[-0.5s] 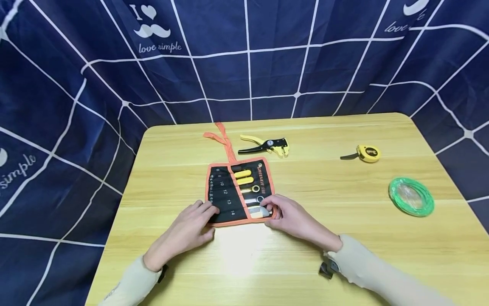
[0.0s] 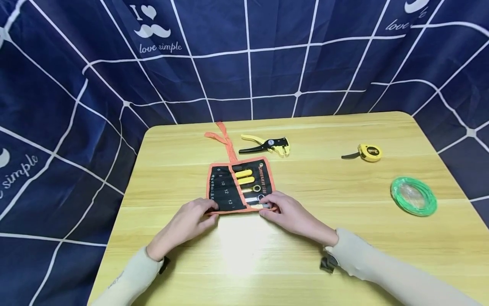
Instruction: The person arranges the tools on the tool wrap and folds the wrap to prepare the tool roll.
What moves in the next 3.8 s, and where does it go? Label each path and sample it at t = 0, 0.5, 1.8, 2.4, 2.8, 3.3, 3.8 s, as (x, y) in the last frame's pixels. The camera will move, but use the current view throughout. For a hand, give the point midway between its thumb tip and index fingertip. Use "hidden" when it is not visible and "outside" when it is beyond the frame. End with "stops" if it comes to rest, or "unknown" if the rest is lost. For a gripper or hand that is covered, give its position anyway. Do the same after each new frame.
left hand: (224, 215) (224, 206) (220, 203) (221, 187) (225, 196) (228, 194) (228, 190)
right hand: (267, 210) (275, 204) (271, 192) (274, 187) (276, 183) stops

